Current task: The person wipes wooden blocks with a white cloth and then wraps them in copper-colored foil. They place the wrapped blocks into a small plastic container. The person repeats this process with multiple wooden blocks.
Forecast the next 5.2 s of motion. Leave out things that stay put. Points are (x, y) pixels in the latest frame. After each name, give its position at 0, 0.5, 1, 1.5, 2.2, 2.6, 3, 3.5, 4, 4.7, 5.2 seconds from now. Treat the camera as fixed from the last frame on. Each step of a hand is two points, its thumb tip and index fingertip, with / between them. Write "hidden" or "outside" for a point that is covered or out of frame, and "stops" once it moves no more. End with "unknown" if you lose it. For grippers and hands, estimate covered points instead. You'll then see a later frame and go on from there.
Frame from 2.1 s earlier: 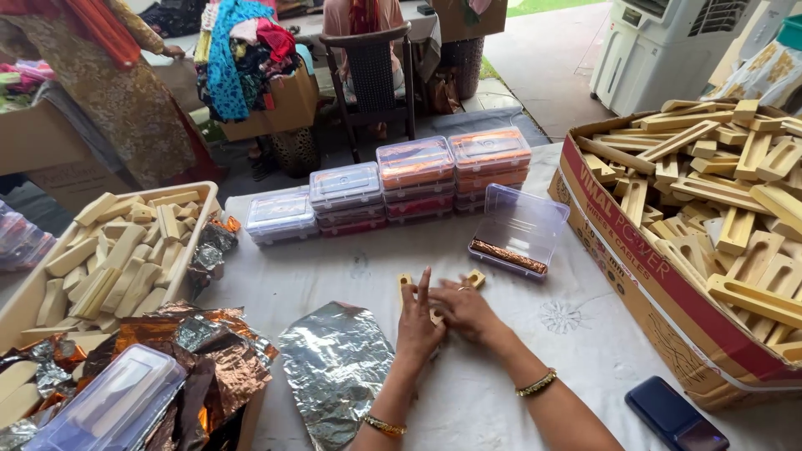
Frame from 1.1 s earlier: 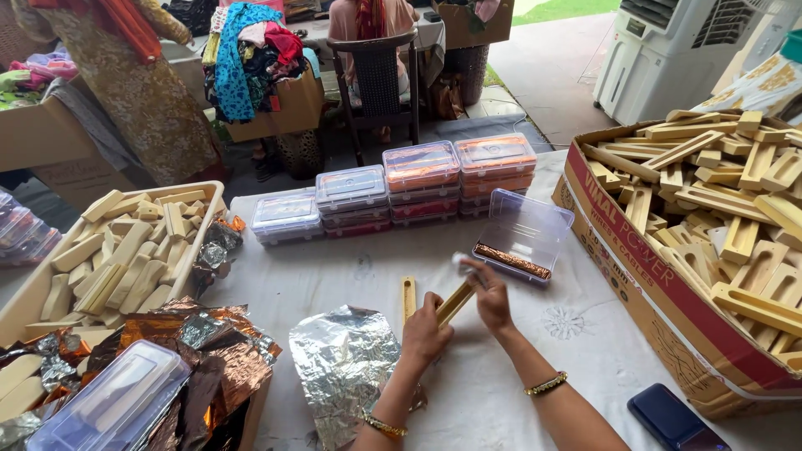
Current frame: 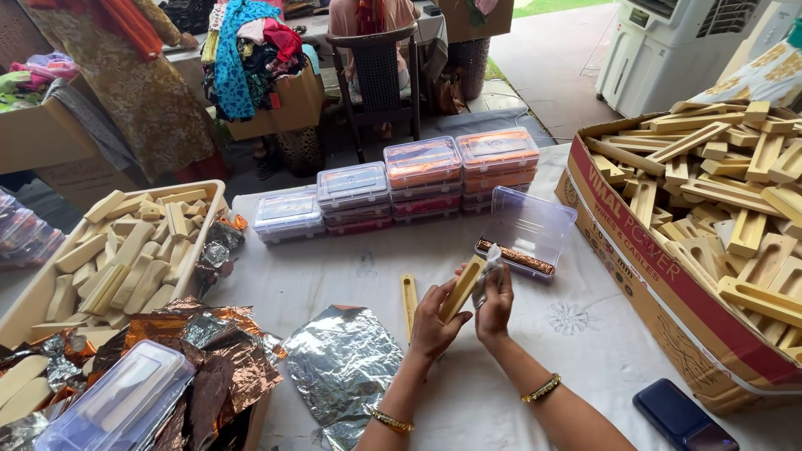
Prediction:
white wiping cloth: (491, 261) (442, 283) (465, 265) (444, 274) (494, 259) (436, 291) (478, 264) (416, 322) (464, 267) (400, 314) (443, 271)
thick grooved wooden block: (460, 289) (431, 273) (471, 262) (459, 315) stops
thin grooved wooden block: (409, 303) (409, 303) (409, 303) (401, 286) (469, 293) (433, 274) (462, 287) (393, 283) (447, 300) (377, 283) (421, 299)
left hand: (472, 313)/(455, 276) (435, 291)/(437, 284) (432, 296)/(424, 271) (412, 295)/(394, 273) (478, 315)/(467, 288) (415, 294)/(422, 275) (458, 302)/(462, 279) (381, 284)/(377, 264) (455, 302)/(455, 283) (377, 288)/(383, 274) (408, 286)/(423, 279)
right hand: (494, 271)/(485, 257) (444, 291)/(441, 271) (468, 271)/(470, 253) (455, 286)/(446, 263) (490, 264)/(483, 251) (432, 305)/(434, 275) (476, 274)/(476, 256) (417, 330)/(407, 318) (471, 274)/(467, 264) (412, 328)/(397, 307) (441, 286)/(443, 265)

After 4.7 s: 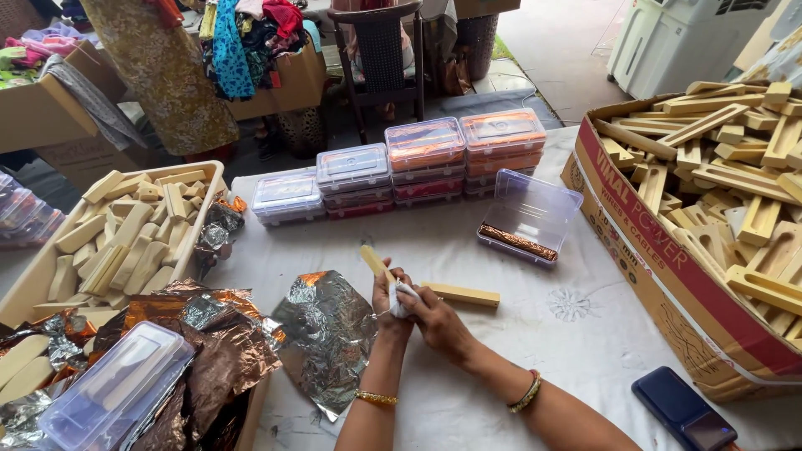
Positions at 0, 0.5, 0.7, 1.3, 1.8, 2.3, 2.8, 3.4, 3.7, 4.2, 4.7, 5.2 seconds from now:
white wiping cloth: (401, 299) (445, 256) (456, 252) (459, 299) outside (297, 385) (317, 343) (301, 373) (291, 392) (273, 425) (291, 308) (364, 313)
thick grooved wooden block: (461, 296) (461, 296) (461, 296) (446, 308) (269, 391) (253, 405) (253, 405) (253, 405) (259, 385) (267, 355) (275, 326) (314, 317)
thin grooved wooden block: (378, 268) (423, 284) (435, 293) (404, 275) (407, 274) (407, 273) (408, 274) (362, 260) (337, 268) (338, 267) (348, 261) (410, 256)
copper and silver foil sheet: (325, 338) (325, 338) (325, 338) (325, 338) (325, 338) (222, 357) (294, 354) (303, 367) (297, 352) (328, 344) stops
left hand: (378, 273)/(384, 259) (410, 272)/(425, 264) (430, 280)/(446, 278) (393, 265)/(403, 257) (396, 263)/(407, 261) (396, 261)/(408, 259) (397, 261)/(409, 260) (377, 263)/(361, 255) (356, 265)/(340, 271) (357, 265)/(343, 268) (365, 260)/(349, 266) (413, 277)/(393, 259)
right hand: (413, 313)/(398, 292) (443, 272)/(445, 250) (461, 258)/(455, 243) (464, 323)/(454, 286) (291, 441)/(261, 445) (291, 378)/(273, 387) (335, 348)/(311, 334) (314, 366)/(307, 365) (286, 386)/(294, 381) (280, 437)/(290, 413) (282, 330)/(279, 288) (342, 305)/(332, 293)

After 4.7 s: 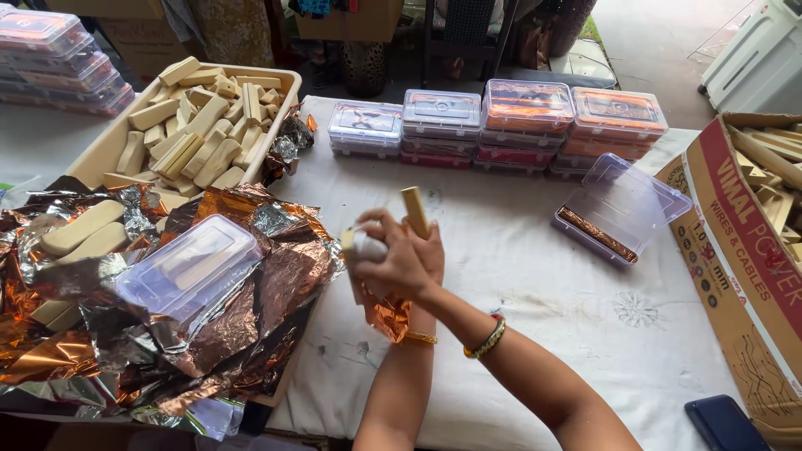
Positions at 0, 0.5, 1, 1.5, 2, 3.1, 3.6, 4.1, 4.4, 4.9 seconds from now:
white wiping cloth: (367, 247) (427, 272) (496, 219) (525, 230) (485, 238) (506, 250) (485, 252) (462, 262) (468, 266) (507, 248)
thick grooved wooden block: (352, 261) (380, 262) (395, 275) stops
thin grooved wooden block: (416, 215) (477, 228) (480, 243) (502, 276) (466, 223) (492, 243) (480, 229) (444, 229) (457, 225) (497, 257)
left hand: (433, 219)/(414, 221) (474, 249)/(457, 226) (480, 230)/(492, 231) (502, 248)/(512, 243) (483, 237)/(487, 228) (498, 260)/(494, 219) (472, 235)/(465, 217) (438, 229)/(442, 215) (451, 233)/(456, 220) (496, 246)/(508, 239)
right hand: (355, 266)/(359, 224) (407, 258)/(399, 243) (463, 230)/(465, 211) (513, 228)/(529, 199) (491, 239)/(475, 228) (525, 227)/(500, 212) (484, 239)/(479, 224) (471, 245)/(461, 230) (468, 251)/(471, 226) (515, 234)/(519, 235)

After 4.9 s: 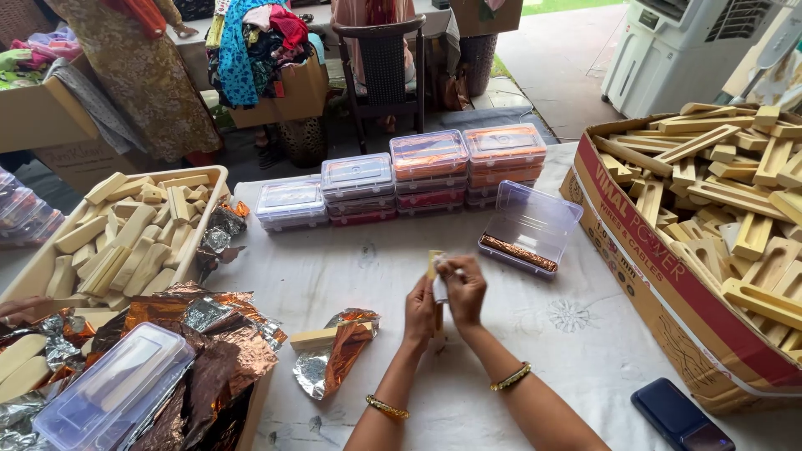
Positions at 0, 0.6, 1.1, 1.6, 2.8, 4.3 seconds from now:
white wiping cloth: (440, 278) (434, 277) (427, 300) (442, 297) hidden (454, 289)
thick grooved wooden block: (331, 335) (331, 335) (331, 335) (331, 335) (328, 333) (410, 280)
thin grooved wooden block: (435, 288) (423, 265) (397, 270) (432, 269) (358, 299) (329, 346)
left hand: (431, 279)/(442, 269) (418, 277)/(428, 268) (387, 272)/(391, 257) (428, 282)/(427, 264) (359, 358)/(361, 346) (394, 267)/(412, 262)
right hand: (443, 264)/(448, 264) (435, 282)/(425, 271) (433, 292)/(421, 289) (433, 277)/(441, 266) (376, 319)/(365, 294) (445, 264)/(440, 261)

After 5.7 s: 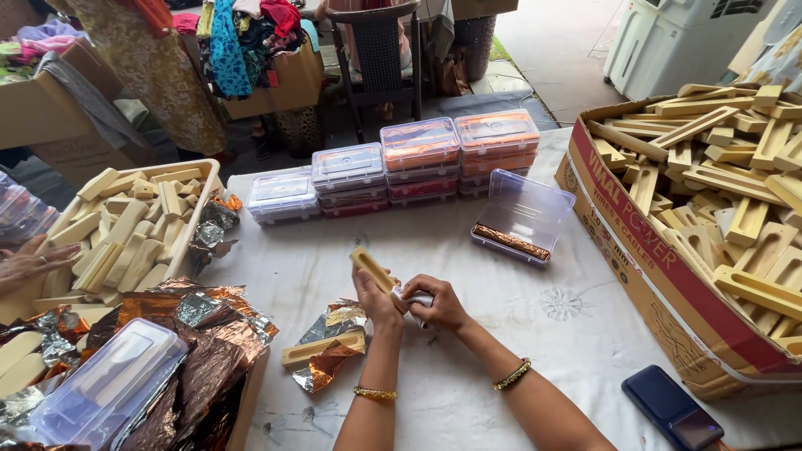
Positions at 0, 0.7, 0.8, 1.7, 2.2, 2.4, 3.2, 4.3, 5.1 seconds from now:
white wiping cloth: (417, 299) hidden hidden hidden (429, 280) (449, 268) (392, 305) (422, 301) (410, 289)
thick grooved wooden block: (378, 278) (459, 288) (458, 294) (412, 262) (408, 263) (431, 264) (364, 285) (386, 282) (400, 294)
left hand: (364, 270)/(369, 256) (461, 281)/(458, 263) (483, 303)/(453, 271) (426, 274)/(413, 253) (413, 267)/(405, 249) (431, 269)/(422, 246) (337, 273)/(336, 257) (362, 263)/(356, 244) (369, 276)/(381, 266)
right hand: (414, 304)/(407, 297) (465, 254)/(457, 244) (461, 257)/(453, 248) (418, 281)/(412, 254) (426, 285)/(417, 252) (444, 269)/(448, 243) (396, 319)/(387, 295) (418, 306)/(420, 303) (409, 293)/(402, 282)

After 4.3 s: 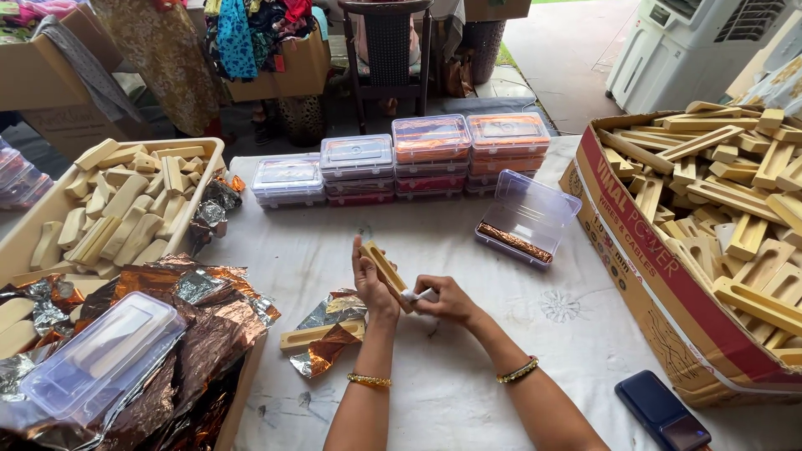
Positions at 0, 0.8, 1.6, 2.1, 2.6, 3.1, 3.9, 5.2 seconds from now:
white wiping cloth: (422, 296) (412, 283) (459, 268) stops
thick grooved wooden block: (387, 276) (400, 288) (405, 276) (328, 324) (308, 327) (365, 279) (479, 251) (394, 314)
thin grooved wooden block: (322, 335) (322, 335) (322, 335) (322, 335) (305, 340) (359, 289) (474, 255) (393, 325)
copper and silver foil sheet: (328, 336) (328, 336) (328, 336) (328, 336) (320, 335) (328, 328) (414, 285) (383, 301)
left hand: (365, 255)/(360, 236) (370, 268)/(382, 259) (384, 264)/(382, 246) (374, 392)/(363, 349) (367, 399)/(356, 354) (334, 352)/(330, 319) (416, 328)/(420, 324) (373, 349)/(369, 296)
right hand: (418, 301)/(420, 297) (410, 288)/(403, 276) (400, 295)/(399, 269) (351, 338)/(315, 312) (323, 343)/(299, 321) (372, 295)/(365, 268) (474, 253)/(480, 233) (417, 320)/(399, 301)

